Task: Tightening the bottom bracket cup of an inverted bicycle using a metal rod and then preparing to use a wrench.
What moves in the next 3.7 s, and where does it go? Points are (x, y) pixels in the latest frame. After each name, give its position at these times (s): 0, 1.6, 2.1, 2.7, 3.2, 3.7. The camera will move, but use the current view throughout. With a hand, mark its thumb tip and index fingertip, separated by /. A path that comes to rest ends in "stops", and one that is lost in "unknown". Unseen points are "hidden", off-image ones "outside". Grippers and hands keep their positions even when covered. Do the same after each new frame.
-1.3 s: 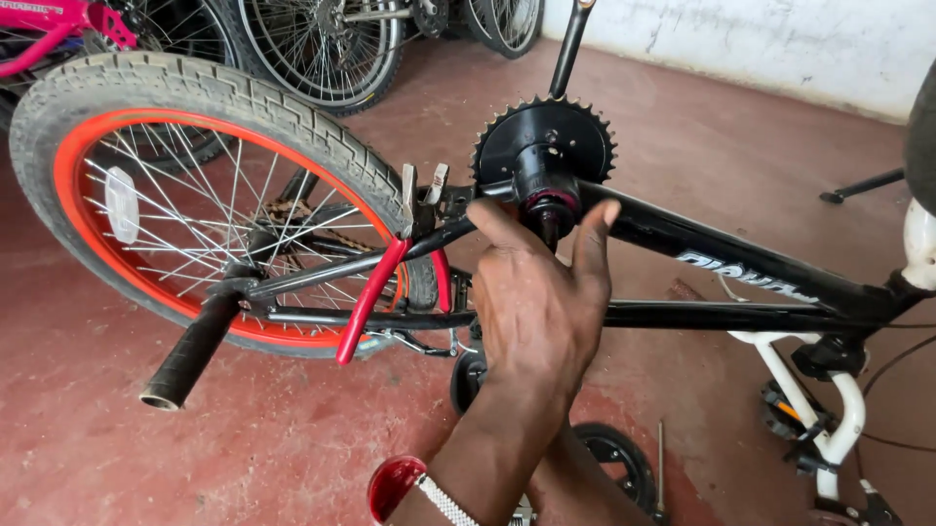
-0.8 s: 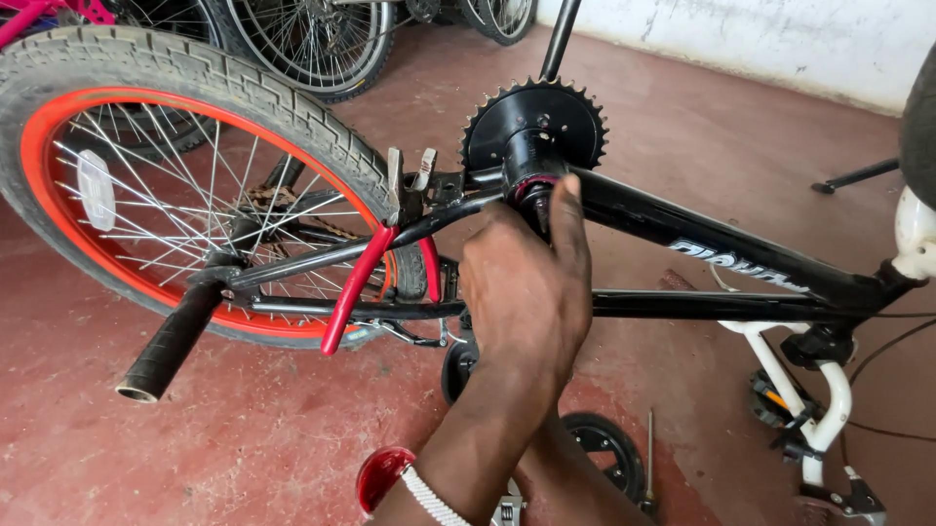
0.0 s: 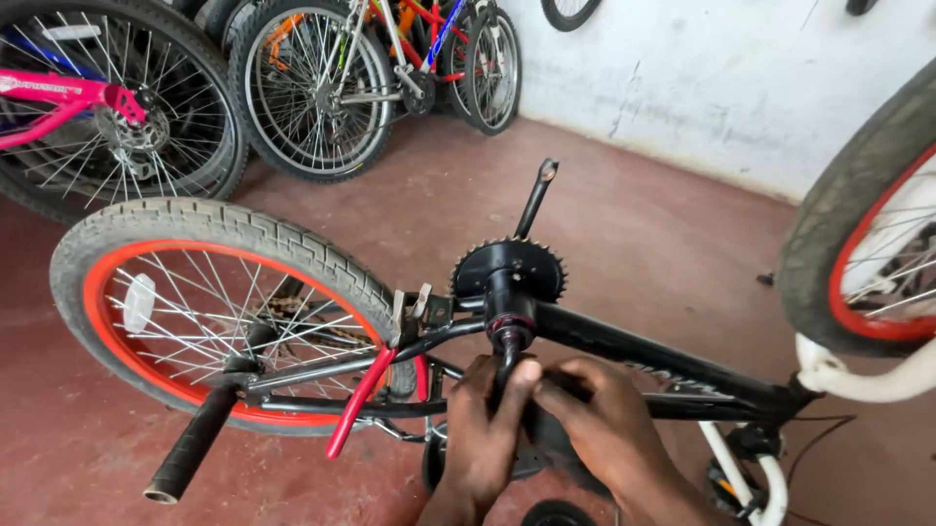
right hand: (532, 384)/(531, 389) (485, 325)/(514, 331) (484, 321)/(522, 323) (489, 328)/(516, 317) (492, 333)/(520, 312) (486, 334)/(519, 327)

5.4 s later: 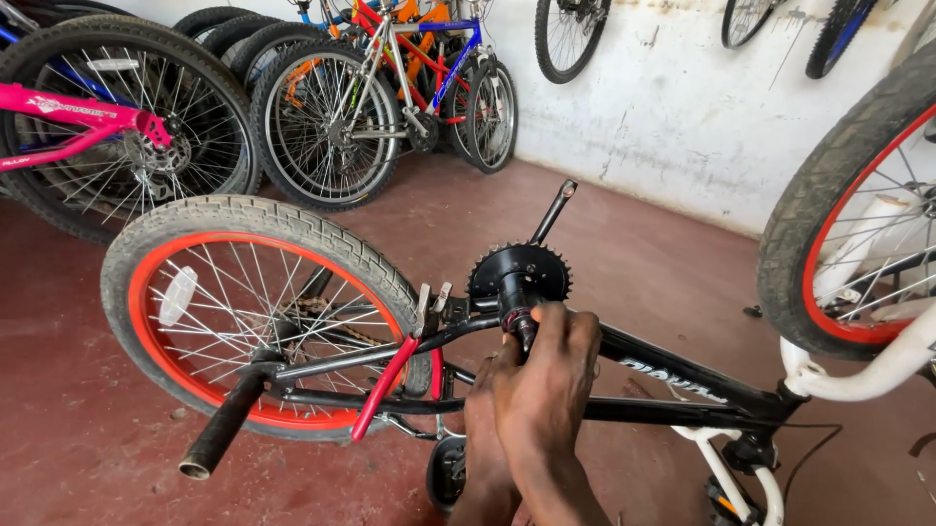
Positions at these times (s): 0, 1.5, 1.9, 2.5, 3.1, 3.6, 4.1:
black bottom bracket cup: (519, 320) (520, 325) (519, 325) (511, 329) (506, 334) (514, 336) (514, 336)
right hand: (512, 343)/(534, 318) (507, 321)/(540, 339) (502, 327)/(535, 328) (537, 326)/(536, 345) (520, 339)/(521, 344) (533, 356)/(537, 339) (545, 337)/(541, 326)

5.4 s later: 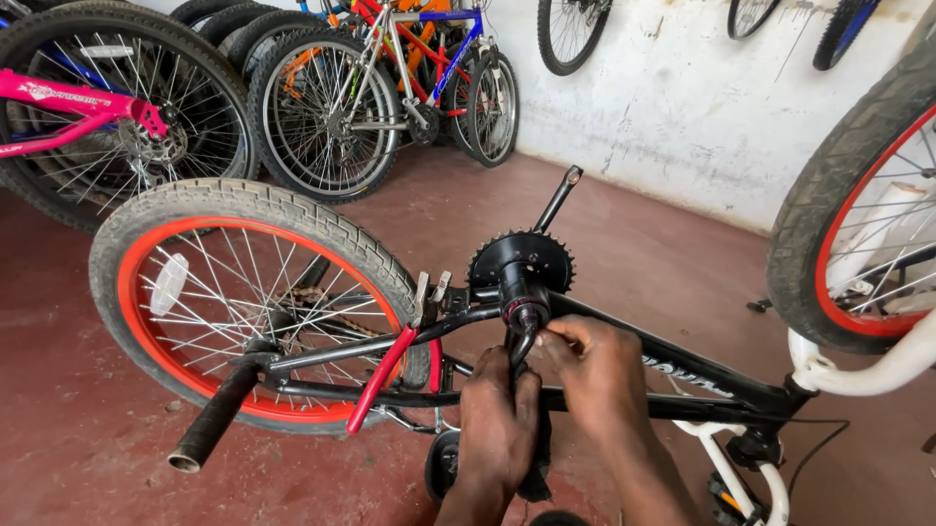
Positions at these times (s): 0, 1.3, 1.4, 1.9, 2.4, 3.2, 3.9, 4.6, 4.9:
black rag: (538, 465) (539, 453) (539, 454) (539, 455) (537, 455) (537, 454) (541, 445) (546, 437) (556, 431)
left hand: (523, 372)/(524, 379) (522, 367)/(529, 360) (523, 367)/(527, 367) (521, 370)/(520, 378) (520, 364)/(527, 372) (518, 372)/(519, 380) (521, 360)/(530, 371) (534, 368)/(528, 378) (545, 366)/(532, 377)
right hand: (543, 336)/(541, 325) (510, 328)/(519, 333) (520, 334)/(525, 330) (572, 289)/(574, 280) (519, 340)/(523, 338) (547, 330)/(550, 317) (508, 330)/(511, 341) (540, 371)/(540, 388) (553, 366)/(518, 387)

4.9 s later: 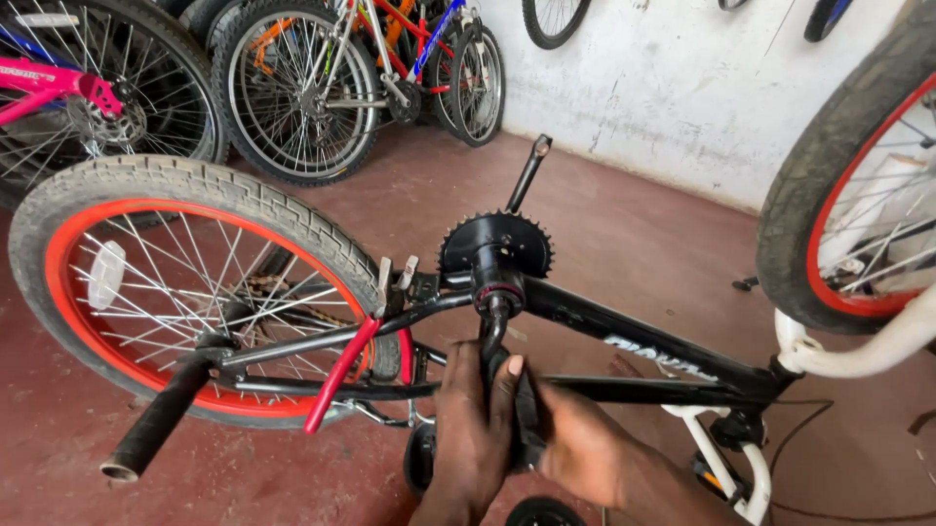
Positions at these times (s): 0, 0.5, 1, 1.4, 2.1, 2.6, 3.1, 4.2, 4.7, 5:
thin metal rod: (604, 516) (604, 516) (604, 516) (604, 516) (580, 485) (587, 511) outside (541, 365) (558, 400) (550, 394)
black rag: (526, 427) (502, 505) outside outside outside outside outside (496, 440) (500, 462) (500, 441)
left hand: (513, 358)/(501, 369) (468, 466)/(504, 465) (544, 493)/(557, 492) outside outside outside outside/(533, 520) (469, 407)/(486, 358) (495, 363)/(511, 360) (494, 361)/(512, 350)
right hand: (524, 356)/(487, 379) (505, 497)/(495, 498) (605, 520)/(587, 509) outside (575, 505)/outside (583, 490)/(566, 513) outside/(529, 508) (548, 354)/(529, 396) (542, 348)/(520, 375) (530, 339)/(511, 373)

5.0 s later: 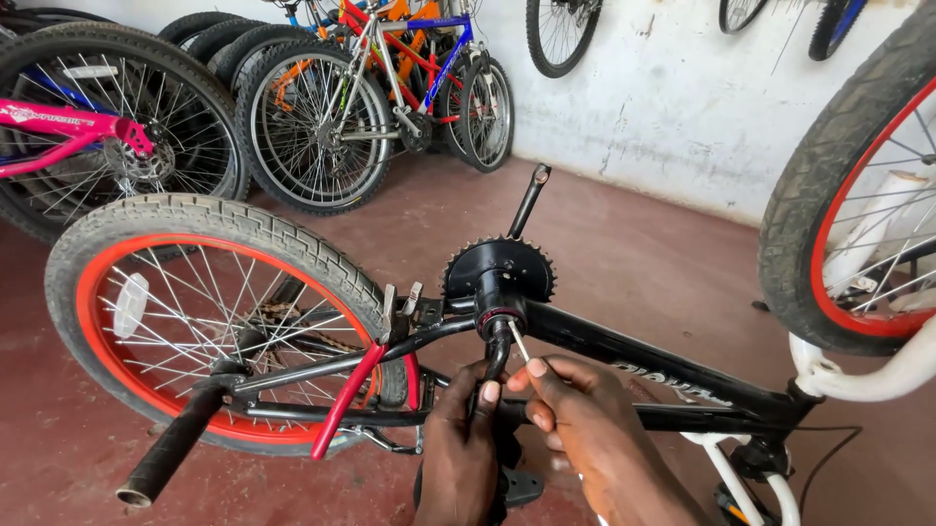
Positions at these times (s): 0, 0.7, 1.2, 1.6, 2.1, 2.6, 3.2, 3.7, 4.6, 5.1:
thin metal rod: (553, 412) (557, 442) (534, 454) (540, 469) (526, 476) (546, 432) (520, 432) (509, 421) (573, 445) (564, 459)
black rag: (503, 460) (504, 466) (501, 498) (505, 508) (508, 518) (504, 463) (499, 488) (498, 479) (498, 462) (498, 462)
left hand: (495, 380)/(514, 368) (496, 382)/(516, 378) (498, 384)/(518, 383) (497, 385)/(517, 379) (500, 387)/(517, 384) (494, 382)/(513, 386) (487, 407)/(507, 371) (480, 399)/(499, 384) (494, 384)/(510, 385) (488, 387)/(501, 379)
right hand: (531, 357)/(513, 391) (527, 380)/(517, 411) (511, 383)/(503, 396) (513, 385)/(491, 392) (511, 370)/(493, 372) (506, 360)/(489, 390) (499, 351)/(476, 365) (500, 373)/(473, 401) (517, 369)/(506, 395) (538, 370)/(517, 391)

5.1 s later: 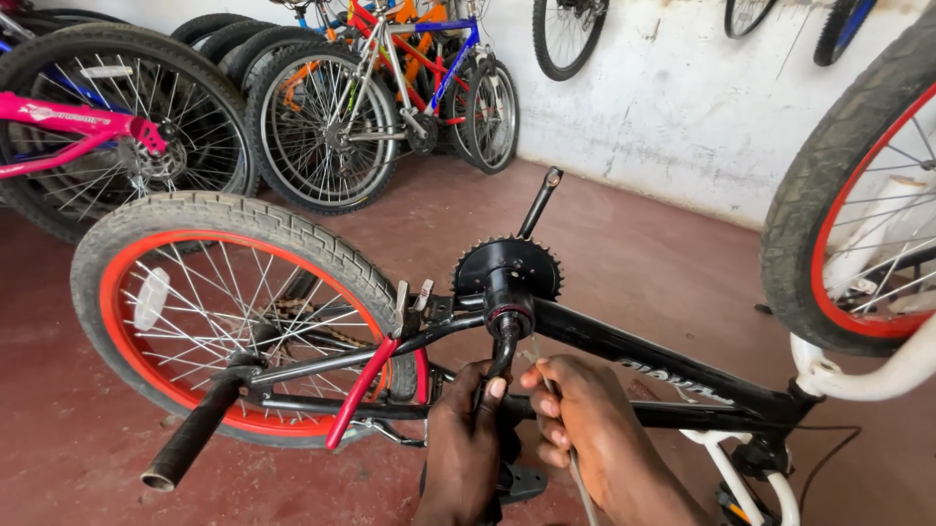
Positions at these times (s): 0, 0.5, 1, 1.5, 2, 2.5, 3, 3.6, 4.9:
thin metal rod: (567, 447) (545, 419) (548, 420) (527, 377) (544, 399) (539, 406) (548, 405) (568, 300) (559, 391)
right hand: (543, 363)/(523, 383) (521, 348)/(498, 367) (504, 338)/(485, 356) (530, 372)/(509, 397) (519, 361)/(508, 391) (517, 360)/(507, 390) (516, 359)/(506, 390) (573, 312)/(551, 336) (542, 359)/(526, 386)

